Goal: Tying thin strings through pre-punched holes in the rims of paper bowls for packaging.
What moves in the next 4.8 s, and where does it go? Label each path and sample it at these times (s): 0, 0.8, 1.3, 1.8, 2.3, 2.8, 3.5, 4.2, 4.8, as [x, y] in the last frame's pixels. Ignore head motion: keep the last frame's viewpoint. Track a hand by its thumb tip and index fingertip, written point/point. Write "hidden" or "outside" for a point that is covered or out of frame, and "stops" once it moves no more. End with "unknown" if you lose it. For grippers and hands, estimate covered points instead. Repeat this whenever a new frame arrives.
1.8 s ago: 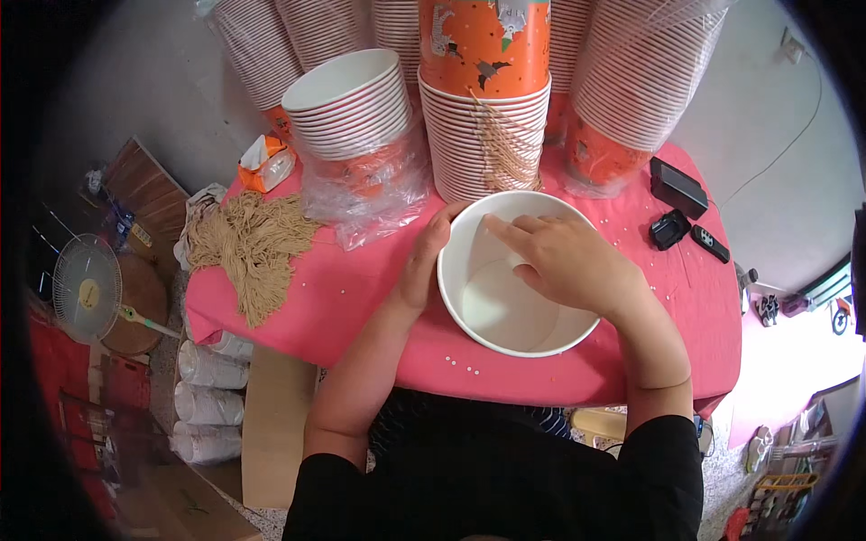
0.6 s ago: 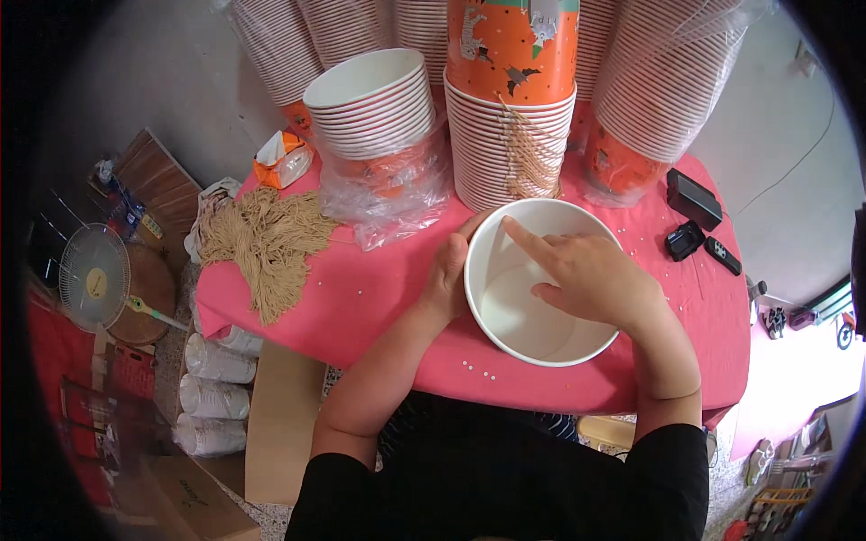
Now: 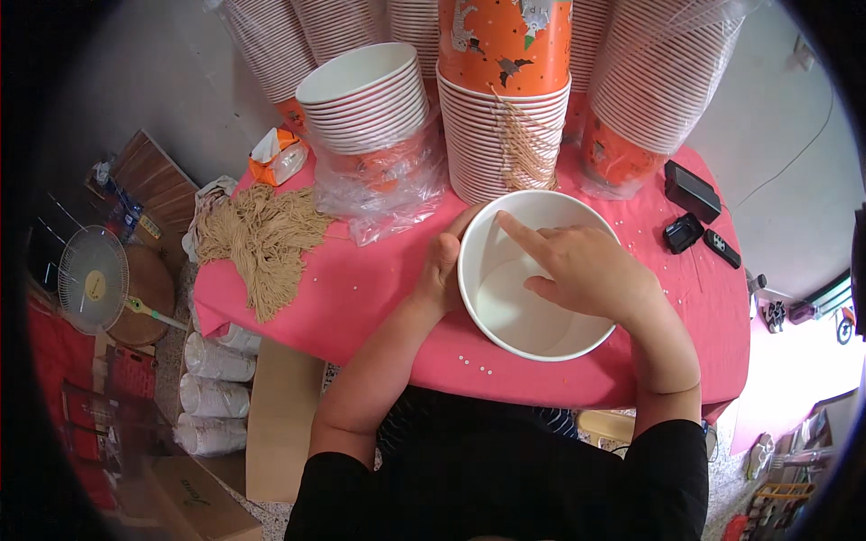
orange printed paper bowl with white interior: [539, 276] [539, 280] [544, 282] [540, 277] [510, 249] [497, 243] [483, 242] [496, 246] [498, 240]
left hand: [437, 238]/[502, 207] [443, 239]/[510, 205] [448, 256]/[498, 225] [458, 211]/[458, 224] [459, 228]/[457, 211] [447, 215]/[446, 198] [344, 232]/[343, 227] [438, 306]/[425, 299] [448, 293]/[438, 290]
right hand: [542, 283]/[507, 216] [534, 277]/[513, 217] [546, 277]/[506, 217] [598, 357]/[573, 322] [510, 331]/[511, 315] [490, 327]/[489, 304] [541, 297]/[538, 283] [502, 315]/[486, 292] [486, 278]/[472, 267]

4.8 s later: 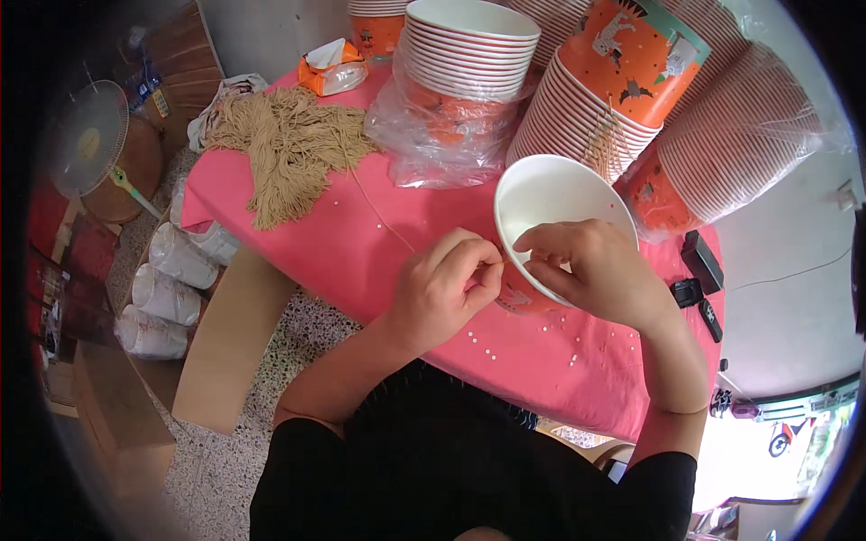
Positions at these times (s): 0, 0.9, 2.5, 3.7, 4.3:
orange printed paper bowl with white interior: [563, 233] [575, 247] stops
thin tan string: [386, 225] [582, 242] [553, 264] [589, 252] [535, 291]
left hand: [495, 265]/[491, 258] [425, 279]/[440, 274] [516, 231]/[517, 223] [512, 255]/[518, 246] [519, 246]/[521, 242]
right hand: [539, 264]/[530, 249] [740, 217]/[740, 214] [583, 269]/[588, 259] [598, 253]/[613, 243] [552, 272]/[567, 262]

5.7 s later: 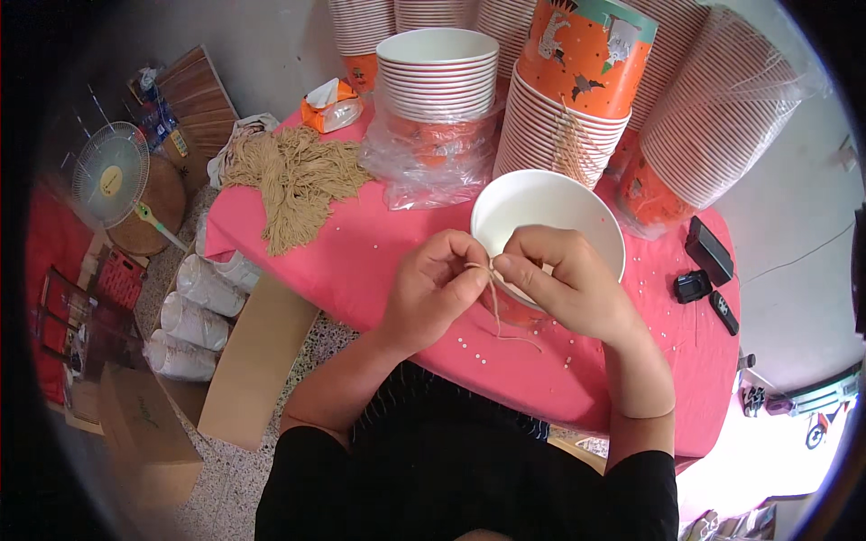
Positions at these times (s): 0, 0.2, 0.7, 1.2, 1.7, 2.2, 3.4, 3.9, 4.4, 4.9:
orange printed paper bowl with white interior: [547, 246] [547, 246] [547, 246] [547, 246] [547, 246] [547, 246] [550, 250] [550, 255] [489, 237] [536, 227]
thin tan string: [495, 300] [484, 304] [495, 308] [503, 294] [506, 286] [506, 280] [571, 216] [597, 206] [602, 190] [525, 234]
left hand: [483, 275]/[483, 265] [474, 264]/[477, 261] [469, 259]/[478, 260] [476, 265]/[481, 254] [476, 271]/[478, 262] [486, 256]/[492, 242] [480, 268]/[480, 262] [468, 251]/[467, 234] [445, 167]/[445, 152] [493, 314]/[505, 295]
right hand: [497, 271]/[517, 280] [491, 283]/[503, 271] [499, 276]/[505, 263] [513, 269]/[518, 257] [530, 258]/[539, 247] [535, 247]/[541, 232] [644, 184]/[657, 189] [706, 181]/[710, 182] [658, 218]/[657, 218] [564, 281]/[568, 269]

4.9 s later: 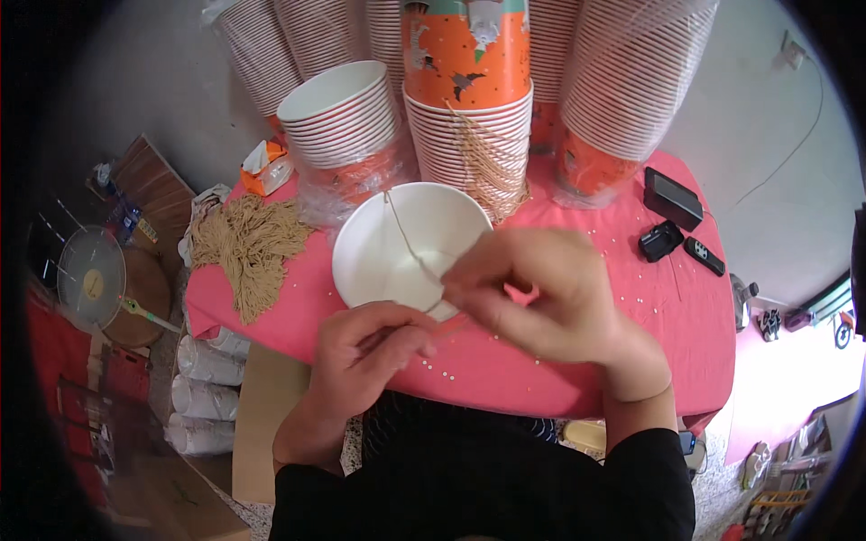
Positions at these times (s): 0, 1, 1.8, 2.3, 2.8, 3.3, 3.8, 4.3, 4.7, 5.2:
orange printed paper bowl with white interior: [413, 256] [408, 258] [422, 258] [447, 257] [452, 256] [441, 258] [452, 249] [442, 259] stops
thin tan string: [419, 260] [407, 245] [414, 264] [448, 234] [454, 231] [437, 249] [451, 240] [454, 272] [451, 242] [428, 269]
left hand: [419, 339]/[430, 318] [409, 298]/[401, 293] [430, 348]/[432, 338] [424, 362]/[433, 360] [424, 360]/[434, 358] [423, 329]/[414, 319] [426, 318]/[421, 316] [335, 283]/[337, 271] [410, 295]/[410, 289] [404, 293]/[415, 294]
right hand: [460, 298]/[455, 286] [433, 311]/[418, 290] [479, 308]/[480, 303] [474, 340]/[483, 334] [472, 347]/[479, 338] [466, 340]/[455, 328] [458, 329]/[443, 313] [477, 276]/[465, 267] [445, 292]/[443, 283] [442, 277]/[430, 263]

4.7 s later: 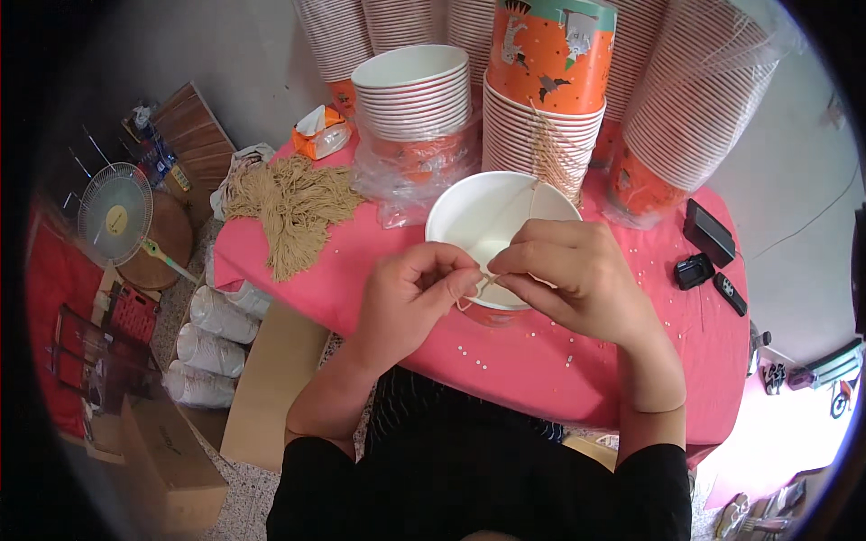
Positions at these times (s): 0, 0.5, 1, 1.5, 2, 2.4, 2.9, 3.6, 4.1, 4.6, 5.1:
thin tan string: [521, 233] [495, 254] [493, 254] [493, 278] [488, 279] [486, 286] [517, 233] [510, 226] [519, 225] [474, 280] [477, 282]
left hand: [469, 277]/[469, 272] [464, 274]/[474, 277] [468, 279]/[475, 281] [465, 291]/[473, 287] [471, 295]/[475, 284] [474, 300]/[471, 295] [473, 302]/[473, 291] [446, 283]/[453, 282] [455, 287]/[457, 279] [457, 282]/[451, 274] [451, 284]/[445, 276]
right hand: [510, 278]/[511, 269] [510, 263]/[504, 247] [507, 277]/[507, 267] [511, 286]/[516, 274] [498, 286]/[504, 275] [498, 292]/[500, 283] [493, 300]/[506, 301] [475, 298]/[473, 283] [478, 290]/[482, 279] [489, 285]/[492, 275] [505, 286]/[505, 282]

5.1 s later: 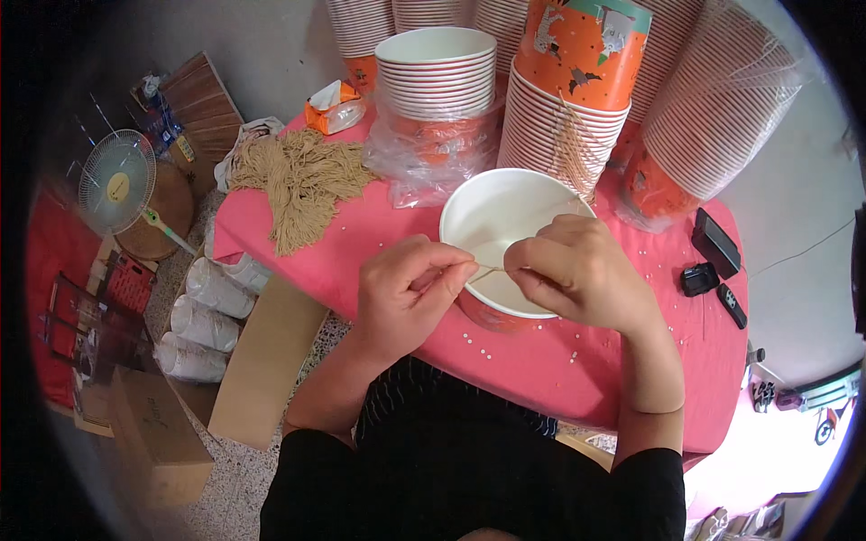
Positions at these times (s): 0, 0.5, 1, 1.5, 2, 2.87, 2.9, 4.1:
orange printed paper bowl with white interior: [520, 248] [516, 251] [518, 254] [524, 253] [517, 239] [491, 214] [494, 218] [576, 132]
thin tan string: [497, 268] [514, 261] [522, 250] [545, 225] [560, 232] [547, 239] [549, 243] hidden
left hand: [469, 268]/[464, 258] [488, 270]/[491, 255] [473, 278]/[470, 270] [439, 279]/[454, 262] [454, 285]/[467, 269] [463, 289]/[444, 262] [461, 288]/[440, 262] [419, 152]/[429, 147]
right hand: [524, 274]/[526, 270] [532, 268]/[535, 259] [551, 257]/[548, 242] [602, 199]/[605, 189] [618, 206]/[620, 200] [594, 231]/[599, 222] [594, 233]/[601, 225] [698, 180]/[699, 143]

